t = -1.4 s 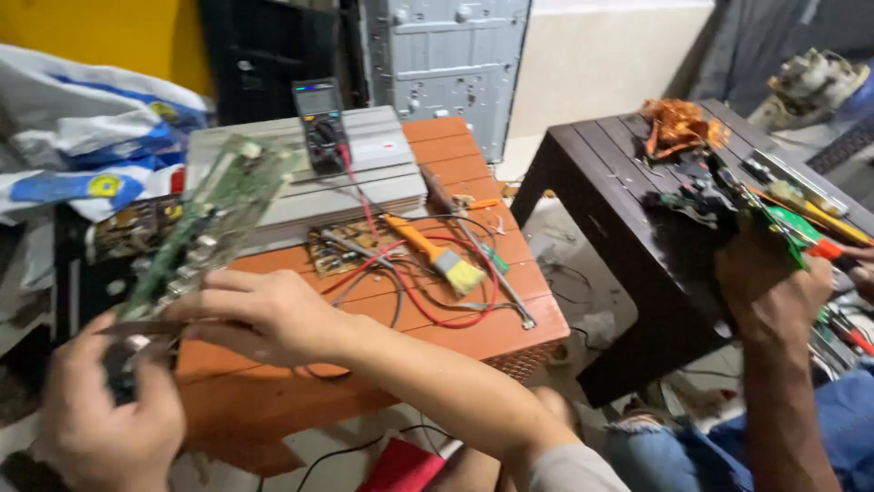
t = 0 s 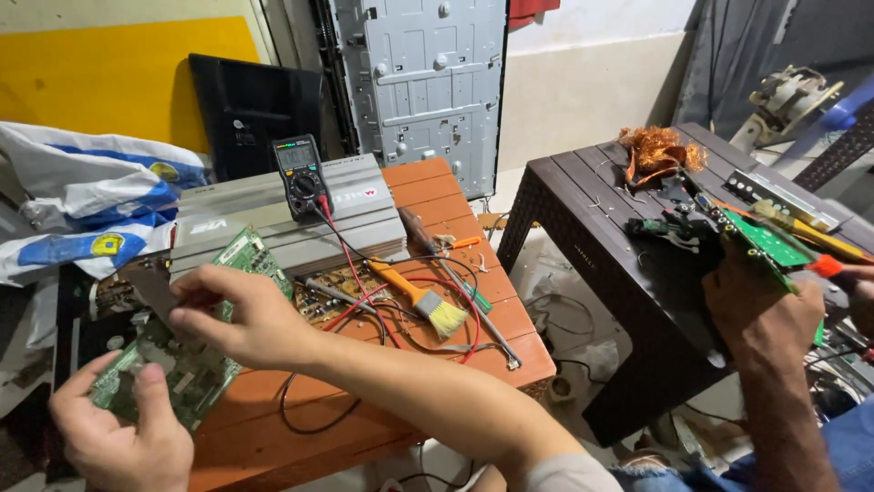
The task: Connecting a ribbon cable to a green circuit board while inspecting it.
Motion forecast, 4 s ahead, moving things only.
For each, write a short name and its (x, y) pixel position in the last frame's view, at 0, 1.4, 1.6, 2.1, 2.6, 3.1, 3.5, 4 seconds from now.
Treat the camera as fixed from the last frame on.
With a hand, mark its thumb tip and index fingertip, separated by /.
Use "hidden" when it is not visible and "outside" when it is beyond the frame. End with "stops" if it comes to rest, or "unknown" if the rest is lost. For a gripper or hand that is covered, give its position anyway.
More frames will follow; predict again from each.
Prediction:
large green circuit board: (191, 335) (199, 316) (201, 312) (195, 316) (189, 319) stops
small flat brown strip: (153, 290) (149, 348) (142, 347) (140, 353) (138, 346) (145, 348) (143, 352) (140, 341)
left hand: (152, 371)/(108, 367) (161, 364)/(127, 356) (162, 364)/(126, 356) (164, 372)/(126, 363) (161, 366)/(126, 357) (171, 371)/(135, 360) stops
right hand: (182, 321)/(176, 298) (174, 367)/(176, 363) (166, 364)/(173, 357) (158, 379)/(171, 368) (155, 365)/(166, 360) (159, 363)/(172, 360) (152, 370)/(165, 364) (151, 360)/(163, 353)

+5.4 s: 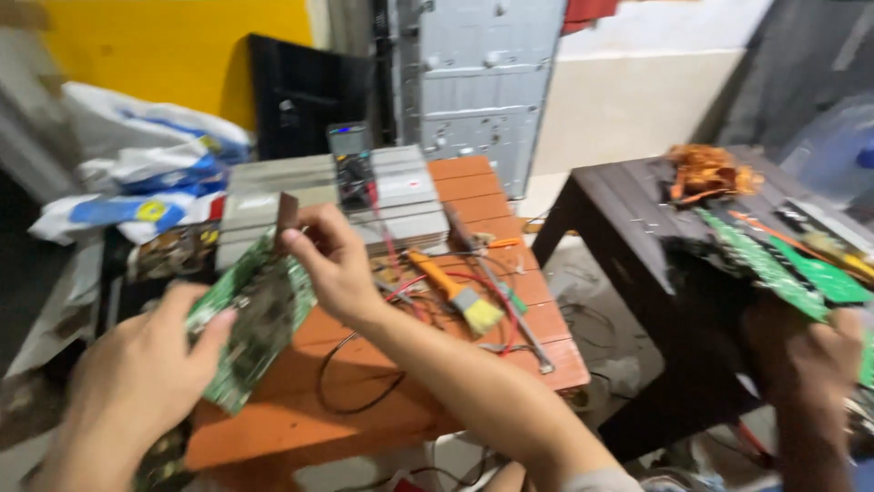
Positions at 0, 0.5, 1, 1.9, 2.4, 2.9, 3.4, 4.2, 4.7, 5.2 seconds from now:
large green circuit board: (254, 317) hidden hidden (213, 247) (237, 256) (237, 243) stops
small flat brown strip: (285, 221) (305, 210) (259, 235) (227, 256) (194, 350) (195, 343) (191, 346) stops
right hand: (290, 238)/(288, 229) (309, 228)/(309, 222) (272, 260)/(275, 249) (254, 297)/(246, 269) (217, 346)/(214, 342) (217, 340)/(212, 337) (219, 342)/(214, 339) (219, 341)/(221, 339) (222, 344)/(227, 339) (221, 345)/(228, 337)

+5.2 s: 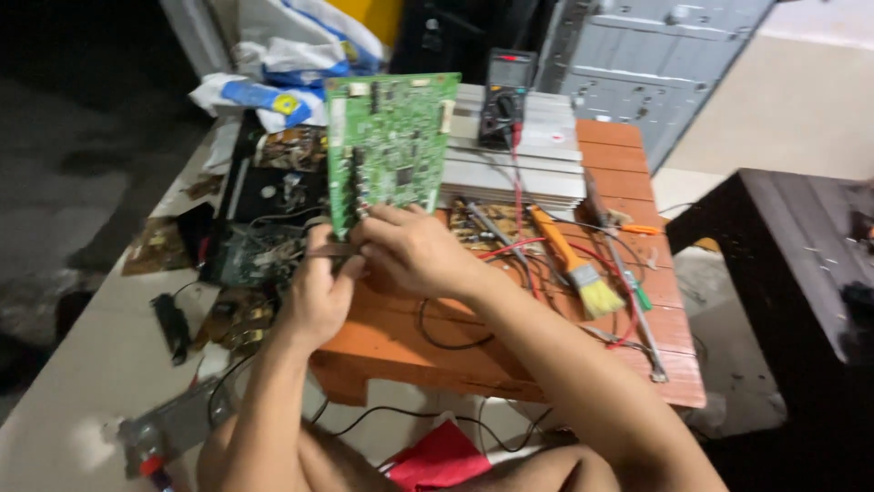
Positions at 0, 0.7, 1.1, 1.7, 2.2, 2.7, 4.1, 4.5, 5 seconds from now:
large green circuit board: (388, 153) (405, 157) (414, 154) (403, 150) (403, 147) (402, 146) (405, 157) (408, 159) (412, 158)
left hand: (362, 263)/(347, 241) (360, 254)/(345, 236) (359, 252)/(347, 235) (360, 254)/(345, 234) (357, 252)/(343, 229) (361, 254)/(344, 232) (358, 246)/(347, 223) stops
right hand: (362, 251)/(369, 245) (364, 239)/(364, 232) (357, 238)/(351, 229) (358, 237)/(359, 237) (357, 238)/(356, 237) (357, 239)/(358, 240) (360, 241)/(348, 235) (360, 242)/(354, 241) (360, 238)/(355, 237)

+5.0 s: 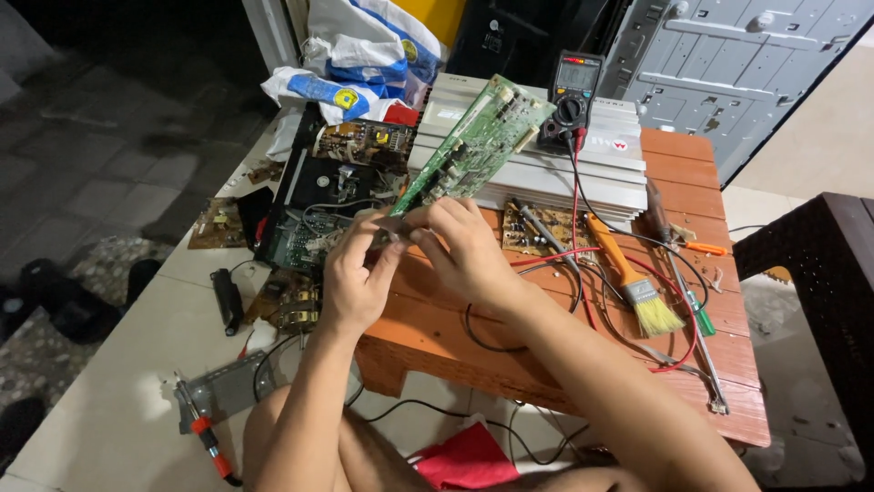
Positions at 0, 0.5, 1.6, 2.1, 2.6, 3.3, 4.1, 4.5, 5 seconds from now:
large green circuit board: (472, 153) (470, 153) (471, 152) (474, 157) (475, 156) (470, 154) (462, 204) stops
small flat brown strip: (392, 225) (394, 230) (384, 242) (381, 245) (384, 239) (382, 244) (389, 217) (395, 228) (393, 230)
left hand: (407, 238)/(402, 217) (410, 238)/(402, 212) (405, 240)/(391, 218) (407, 245)/(392, 217) (406, 247)/(386, 220) (408, 246)/(385, 216) stops

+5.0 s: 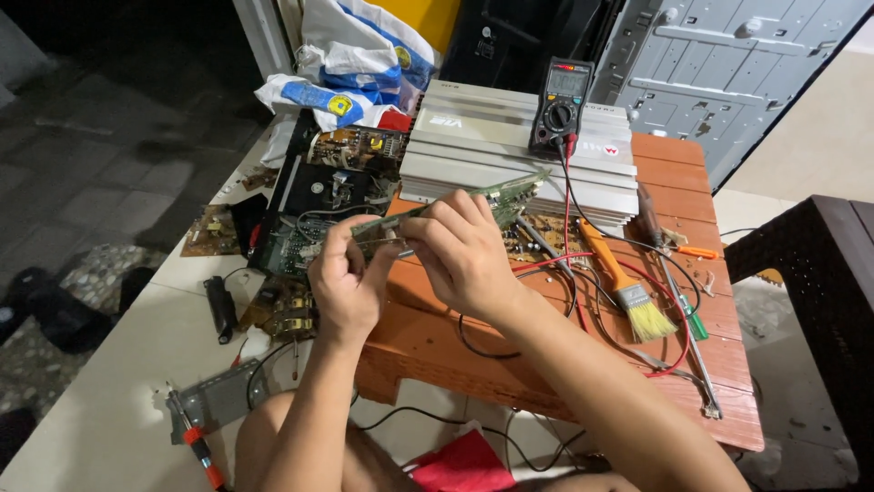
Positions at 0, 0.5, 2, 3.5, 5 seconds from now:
large green circuit board: (457, 209) (457, 210) (457, 212) (455, 214) (367, 129)
small flat brown strip: (384, 241) (386, 241) (378, 233) (388, 239) (460, 187)
left hand: (406, 245)/(375, 220) (410, 247)/(380, 219) (411, 249)/(380, 221) (411, 245)/(387, 217) (406, 226)/(398, 201)
right hand: (406, 232)/(399, 230) (407, 234)/(401, 233) (409, 229)/(400, 231) (408, 238)/(407, 236) (466, 191)/(466, 199)

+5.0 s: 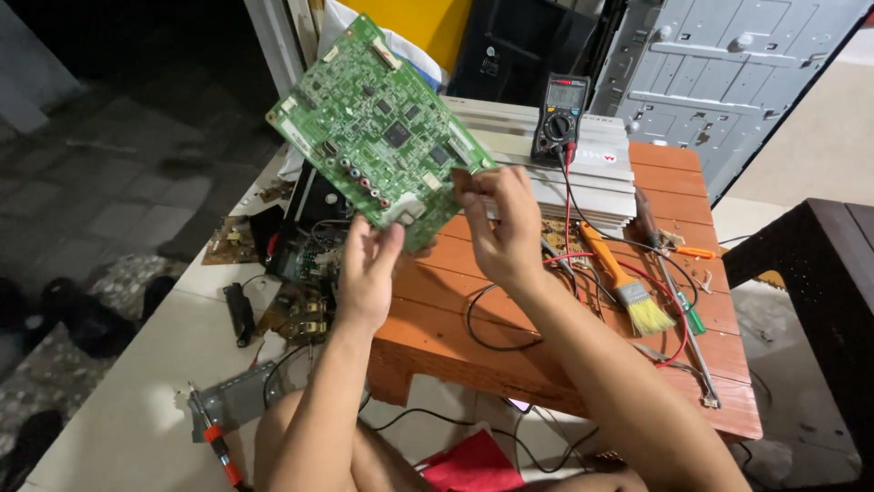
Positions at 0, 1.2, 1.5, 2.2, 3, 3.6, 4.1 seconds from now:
large green circuit board: (380, 134) (342, 175) (345, 170) (338, 171) (361, 164) (388, 152) (412, 156)
small flat brown strip: (463, 183) (405, 234) (405, 231) (408, 234) (426, 233) (408, 242) (407, 244)
left hand: (415, 220)/(408, 199) (423, 258)/(420, 245) (416, 254)/(419, 248) (415, 252)/(414, 260) (423, 261)/(403, 234) (426, 262)/(409, 232) (427, 261)/(408, 229)
right hand: (468, 187)/(469, 194) (422, 237)/(417, 235) (424, 237)/(420, 236) (422, 241)/(422, 240) (449, 231)/(448, 234) (423, 237)/(432, 240) (424, 240)/(434, 242)

